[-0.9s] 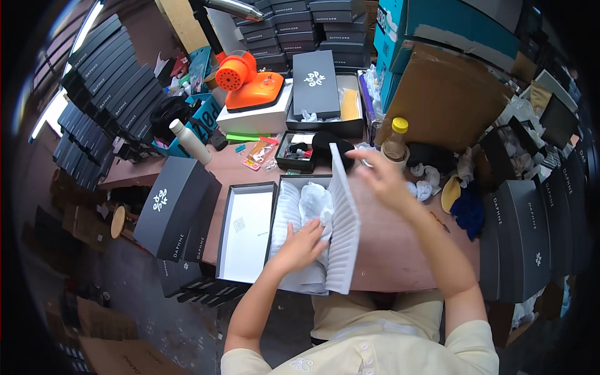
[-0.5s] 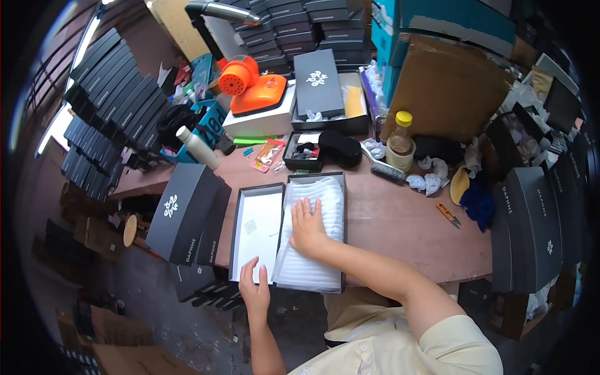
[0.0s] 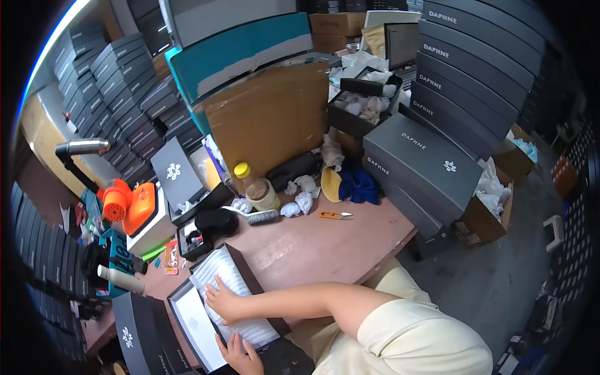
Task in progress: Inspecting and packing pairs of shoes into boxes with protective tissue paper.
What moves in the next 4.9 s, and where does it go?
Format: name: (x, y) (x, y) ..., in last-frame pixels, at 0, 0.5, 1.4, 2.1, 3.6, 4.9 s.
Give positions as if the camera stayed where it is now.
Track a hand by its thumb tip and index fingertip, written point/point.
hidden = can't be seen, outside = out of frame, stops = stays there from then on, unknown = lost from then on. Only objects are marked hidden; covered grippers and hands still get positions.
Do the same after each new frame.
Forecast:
white ribbed foam sheet: (234, 298) (209, 288) stops
left hand: (245, 341)/(237, 336) (278, 311)/(265, 302) (300, 258)/(276, 253) stops
right hand: (224, 322)/(206, 299) (347, 250)/(349, 231) (367, 228)/(349, 240) (368, 121)/(361, 108) (356, 151)/(349, 143) (310, 91)/(309, 95)

